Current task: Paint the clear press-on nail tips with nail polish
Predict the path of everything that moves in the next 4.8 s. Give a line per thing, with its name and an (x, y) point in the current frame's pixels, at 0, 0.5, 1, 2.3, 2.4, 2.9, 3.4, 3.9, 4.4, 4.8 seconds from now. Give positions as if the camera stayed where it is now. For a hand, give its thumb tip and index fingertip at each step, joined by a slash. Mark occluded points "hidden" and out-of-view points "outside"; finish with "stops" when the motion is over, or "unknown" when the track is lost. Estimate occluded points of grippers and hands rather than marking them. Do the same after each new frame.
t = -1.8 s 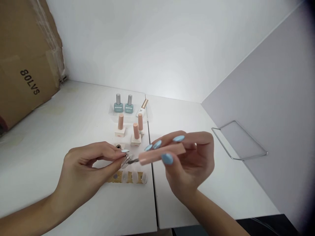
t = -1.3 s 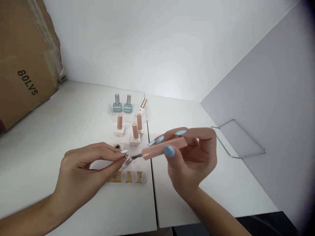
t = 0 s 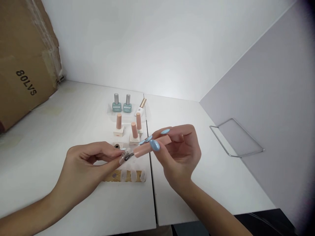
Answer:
pink-capped nail polish brush: (150, 147) (149, 148) (152, 144) (156, 135) (156, 141) (157, 137) (156, 138) (152, 141) (150, 149) (149, 158)
right hand: (152, 138)/(167, 140) (153, 137)/(168, 138) (156, 133)/(171, 137) (162, 125)/(174, 131) (161, 131)/(174, 135) (162, 127)/(175, 133) (160, 130)/(174, 135) (155, 133)/(171, 137) (151, 141)/(167, 143) (150, 150)/(168, 146)

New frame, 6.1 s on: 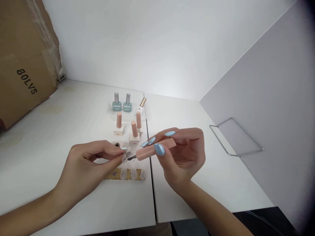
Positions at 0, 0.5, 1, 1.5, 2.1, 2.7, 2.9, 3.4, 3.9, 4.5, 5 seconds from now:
pink-capped nail polish brush: (153, 150) (153, 137) (151, 148) (152, 141) (151, 145) (153, 150) (149, 152) (151, 144) (152, 149) (156, 137) (149, 148)
left hand: (122, 153)/(123, 158) (125, 154)/(123, 159) (124, 153)/(119, 161) (125, 157)/(119, 162) (124, 156)/(118, 163) (125, 154)/(120, 159) (128, 155)/(122, 160) (124, 154)/(123, 159) (123, 153)/(122, 158) (123, 155)/(124, 162) (124, 153)/(126, 160)
right hand: (156, 143)/(171, 141) (156, 129)/(170, 132) (154, 142)/(168, 139) (155, 132)/(168, 134) (155, 136)/(168, 137) (158, 140)/(172, 142) (151, 146)/(168, 144) (153, 138)/(167, 139) (152, 142)/(169, 140) (157, 128)/(174, 133) (147, 143)/(164, 142)

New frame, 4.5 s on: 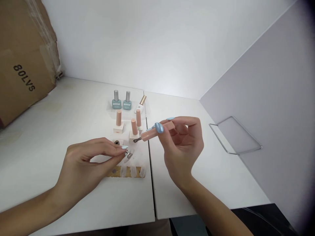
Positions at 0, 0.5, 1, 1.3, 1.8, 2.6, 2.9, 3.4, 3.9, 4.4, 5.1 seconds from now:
pink-capped nail polish brush: (155, 132) (148, 143) (157, 137) (149, 144) (159, 129) (156, 128) (153, 139) (155, 129) (148, 146) (156, 131) (150, 139)
clear nail tip on small metal holder: (128, 156) (129, 154) (126, 153) (127, 152) (125, 152) (124, 153) (122, 151) (123, 152) (124, 150) (126, 153) (129, 152)
left hand: (123, 152)/(123, 159) (124, 150)/(125, 156) (123, 150)/(122, 153) (126, 149)/(123, 156) (126, 152)/(120, 158) (126, 154)/(117, 159) (125, 153)/(119, 157) (126, 155)/(119, 157) (123, 147)/(121, 150) (121, 150)/(121, 153) (124, 148)/(125, 152)
right hand: (157, 124)/(174, 128) (147, 138)/(164, 137) (162, 126)/(175, 129) (152, 137)/(166, 136) (162, 119)/(175, 123) (162, 118)/(171, 123) (159, 129)/(169, 128) (161, 119)/(169, 124) (152, 141)/(168, 137) (160, 121)/(173, 125) (153, 131)/(166, 132)

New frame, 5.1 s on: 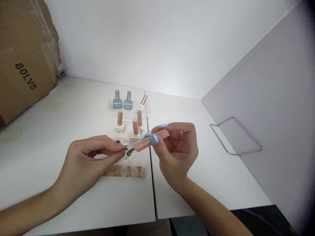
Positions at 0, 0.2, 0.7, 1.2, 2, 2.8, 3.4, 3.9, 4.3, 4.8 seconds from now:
pink-capped nail polish brush: (149, 141) (155, 133) (147, 145) (158, 135) (154, 130) (152, 133) (149, 142) (158, 129) (153, 137) (154, 130)
clear nail tip on small metal holder: (128, 153) (127, 155) (128, 153) (126, 152) (126, 152) (125, 149) (124, 149) (120, 146) stops
left hand: (123, 149)/(124, 153) (122, 151)/(123, 155) (125, 149)/(126, 154) (122, 150)/(122, 153) (125, 151)/(119, 154) (127, 152)/(121, 153) (127, 151)/(121, 153) (126, 155)/(118, 155) stops
right hand: (152, 133)/(166, 135) (158, 123)/(172, 128) (148, 136)/(163, 138) (163, 125)/(175, 128) (159, 122)/(171, 126) (157, 124)/(168, 128) (154, 132)/(166, 132) (165, 120)/(174, 124) (160, 128)/(172, 129) (161, 121)/(170, 126)

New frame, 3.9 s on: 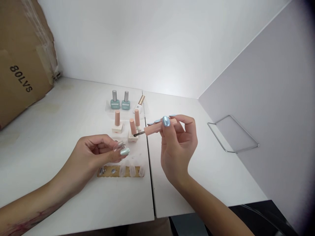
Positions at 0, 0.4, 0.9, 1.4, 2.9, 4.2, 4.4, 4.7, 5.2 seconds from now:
pink-capped nail polish brush: (157, 127) (152, 135) (153, 128) (145, 140) (152, 138) (153, 129) (156, 131) (147, 142) (156, 129)
clear nail tip on small metal holder: (120, 146) (118, 144) (119, 145) (120, 145) (121, 146) (123, 149) (124, 149) (125, 148) (124, 151)
left hand: (126, 154)/(118, 154) (125, 154)/(117, 153) (127, 155)/(117, 155) (126, 149)/(119, 151) (126, 150)/(119, 150) (125, 151)/(121, 150) (124, 150)/(121, 149) (125, 147)/(123, 149) (122, 149)/(120, 149)
right hand: (163, 118)/(172, 122) (159, 125)/(170, 126) (160, 119)/(169, 124) (150, 133)/(163, 132) (157, 129)/(170, 130) (158, 119)/(171, 124) (161, 122)/(173, 126) (148, 137)/(163, 135) (161, 119)/(173, 124)

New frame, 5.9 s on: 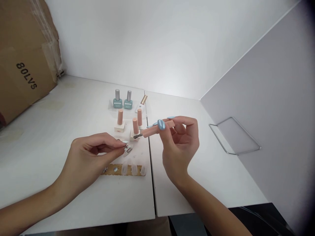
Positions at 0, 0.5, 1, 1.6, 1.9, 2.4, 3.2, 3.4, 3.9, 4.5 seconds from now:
pink-capped nail polish brush: (156, 130) (150, 138) (155, 137) (154, 129) (156, 133) (154, 132) (153, 132) (156, 127) (148, 143) (155, 138)
left hand: (124, 146)/(125, 148) (126, 145)/(128, 146) (124, 145)/(126, 146) (128, 149)/(125, 148) (128, 148)/(123, 148) (132, 149)/(125, 148) (129, 150)/(123, 149) (128, 151)/(122, 149) (129, 147)/(124, 148) (125, 147)/(122, 148)
right hand: (159, 121)/(174, 125) (152, 130)/(166, 132) (158, 128)/(171, 130) (158, 122)/(171, 125) (161, 125)/(173, 128) (158, 125)/(170, 128) (158, 125)/(168, 128) (162, 120)/(171, 124) (150, 136)/(167, 134) (160, 130)/(173, 130)

